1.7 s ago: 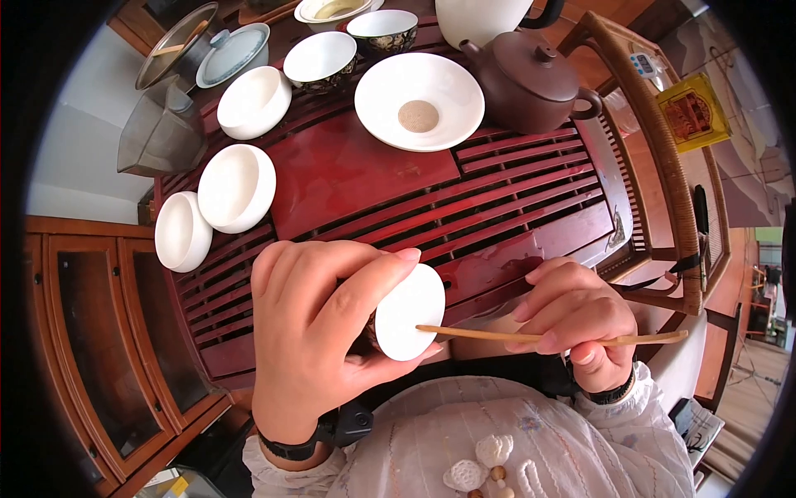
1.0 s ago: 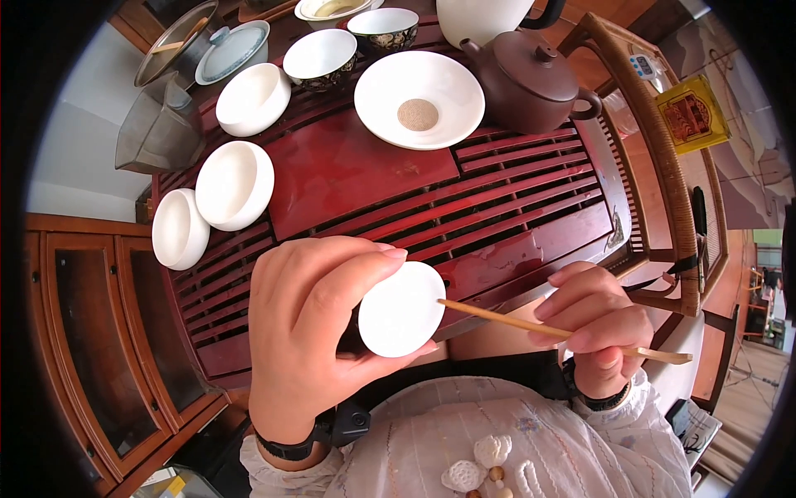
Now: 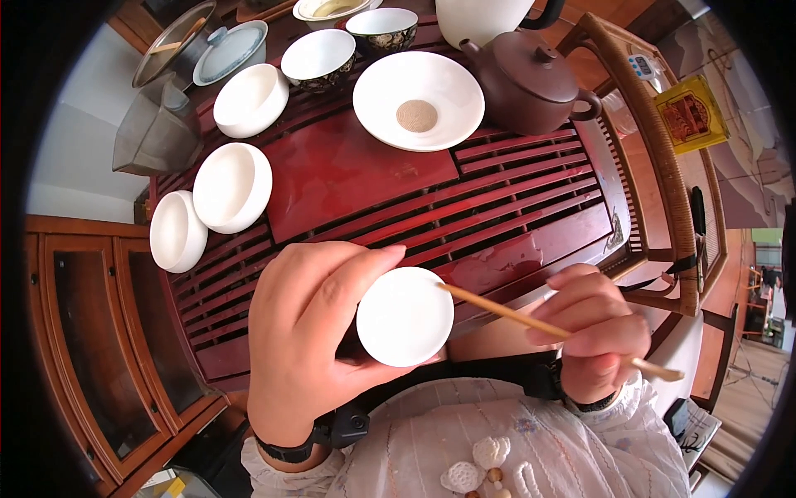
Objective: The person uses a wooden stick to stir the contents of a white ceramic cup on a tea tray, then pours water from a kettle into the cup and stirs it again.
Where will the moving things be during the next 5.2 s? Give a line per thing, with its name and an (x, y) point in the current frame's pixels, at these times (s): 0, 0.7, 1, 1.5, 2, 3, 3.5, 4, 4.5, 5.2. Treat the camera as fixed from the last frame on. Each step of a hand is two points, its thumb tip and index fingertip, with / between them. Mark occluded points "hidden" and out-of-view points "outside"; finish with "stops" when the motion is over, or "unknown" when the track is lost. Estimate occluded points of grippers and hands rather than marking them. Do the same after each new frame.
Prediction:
dark patterned teacup with white interior: (403, 316) (405, 323) (411, 327) (414, 326) (414, 326) (416, 326) (414, 326) hidden hidden (415, 327)
thin wooden tea stick: (562, 334) (510, 365) (569, 332) (542, 364) (558, 378) (559, 377) (563, 366) (562, 361) (565, 360) (558, 368)
left hand: (411, 344)/(387, 254) (420, 344)/(397, 260) (419, 344)/(405, 264) (420, 343)/(404, 268) stops
right hand: (582, 383)/(551, 345) (524, 406)/(499, 374) (615, 370)/(568, 349) (530, 409)/(522, 368) (569, 431)/(550, 380) (570, 412)/(553, 376) (582, 403)/(559, 370) (583, 400)/(558, 370) (586, 396)/(561, 368) (574, 400)/(552, 367)

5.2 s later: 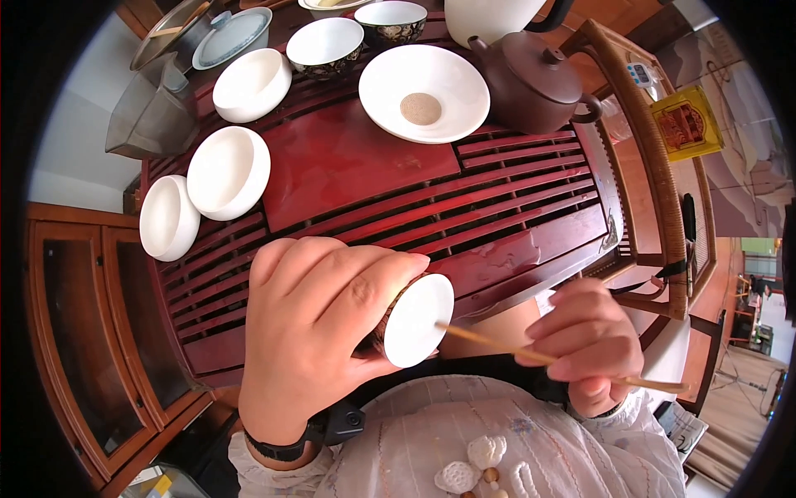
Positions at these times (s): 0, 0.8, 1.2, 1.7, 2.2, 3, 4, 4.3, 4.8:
thin wooden tea stick: (560, 364) (537, 369) (543, 368) (556, 377) (555, 377) (530, 370) (556, 372) (527, 370) (559, 363)
left hand: (414, 335)/(401, 264) (410, 328)/(419, 264) (413, 333)/(404, 264) (411, 332)/(404, 265) (415, 335)/(403, 266) (409, 329)/(420, 263) unknown
right hand: (576, 395)/(553, 363) (536, 402)/(522, 369) (559, 404)/(536, 374) (570, 406)/(546, 376) (569, 408)/(544, 381) (530, 402)/(517, 370) (574, 405)/(547, 380) (534, 404)/(518, 371) (558, 407)/(544, 369)

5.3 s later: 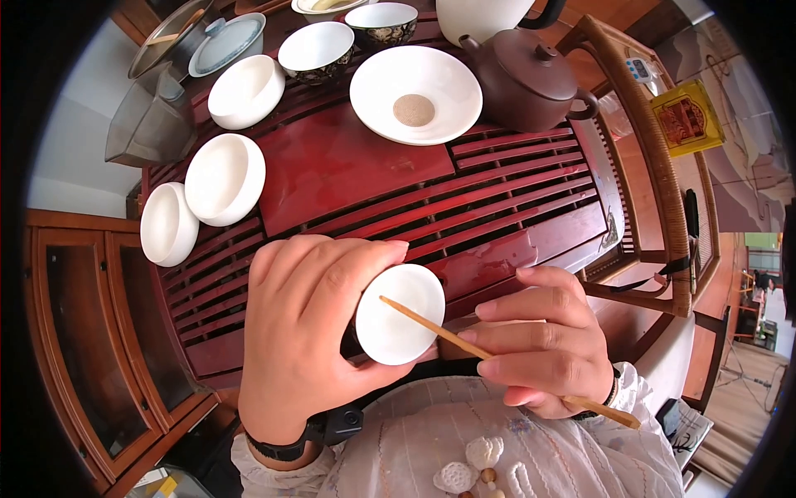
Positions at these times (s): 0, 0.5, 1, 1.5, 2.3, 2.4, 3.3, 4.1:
dark patterned teacup with white interior: (399, 314) (400, 310) (394, 316) (398, 321) (419, 326) (419, 327) (410, 320) (409, 313)
thin wooden tea stick: (507, 365) (505, 361) (472, 384) (495, 365) (541, 370) (533, 388) (552, 368) (554, 335)
left hand: (399, 334)/(392, 256) (382, 333)/(384, 255) (392, 329)/(379, 265) (381, 344)/(410, 240) (399, 336)/(412, 277) (400, 338)/(410, 278) (412, 352)/(392, 263) (419, 363)/(389, 257)
right hand: (479, 402)/(481, 367) (478, 397)/(486, 360) (460, 392)/(464, 384) (476, 391)/(484, 368) (530, 405)/(527, 374) (516, 418)/(514, 391) (553, 410)/(542, 372) (547, 382)/(532, 339)

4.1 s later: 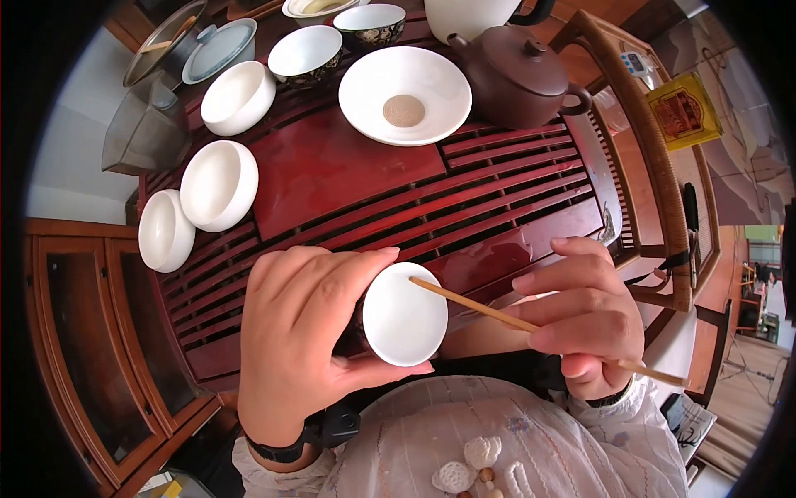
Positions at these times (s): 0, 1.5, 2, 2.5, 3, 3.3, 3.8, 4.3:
dark patterned teacup with white interior: (403, 314) hidden (404, 316) (404, 316) (404, 316) (404, 316) (405, 319) (386, 313)
thin wooden tea stick: (547, 334) (531, 369) (527, 370) (526, 368) (525, 368) (525, 367) (517, 365) (556, 349)
right hand: (540, 382)/(525, 338) (523, 422)/(524, 373) (508, 399)/(524, 376) (507, 397)/(524, 379) (510, 401)/(526, 377) (509, 400)/(524, 375) (499, 391)/(510, 371) (566, 386)/(546, 354)

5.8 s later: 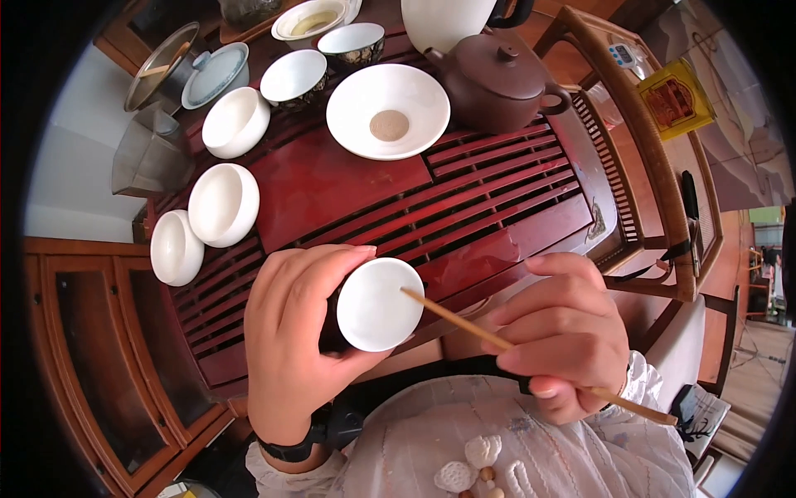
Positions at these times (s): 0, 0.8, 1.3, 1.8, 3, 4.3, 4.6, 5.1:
dark patterned teacup with white interior: (378, 305) (348, 297) (348, 296) (171, 367) (216, 397) (321, 311) (285, 290) (88, 211)
thin wooden tea stick: (537, 359) (559, 277) (546, 267) (555, 262) (556, 265) (562, 408) (607, 327) (581, 321)
left hand: (384, 328)/(363, 249) (388, 310)/(324, 263) (377, 312)/(324, 251) (277, 409)/(105, 285) (301, 398)/(76, 316) (351, 354)/(280, 273) (328, 328)/(240, 260) (119, 243)/(68, 203)
right hand: (518, 395)/(505, 364) (560, 261)/(529, 272) (551, 254)/(520, 265) (562, 246)/(534, 261) (563, 252)/(533, 261) (518, 437)/(485, 418) (603, 335)/(555, 325) (571, 324)/(542, 319)

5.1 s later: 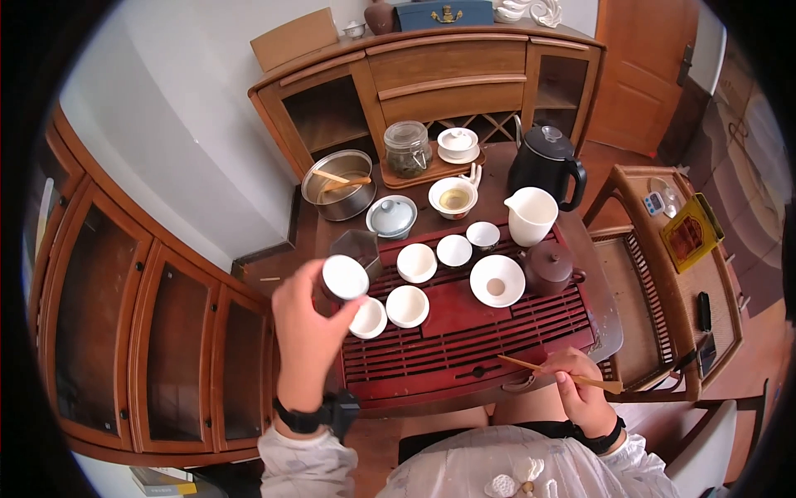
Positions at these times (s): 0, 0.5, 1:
dark patterned teacup with white interior: (343, 279) (349, 248) (403, 334)
thin wooden tea stick: (560, 373) (576, 380) (566, 379)
left hand: (360, 304)/(329, 267) (341, 265)/(348, 230) (404, 348)/(388, 303)
right hand: (555, 373)/(545, 372) (571, 379)/(561, 376) (564, 376)/(554, 375)

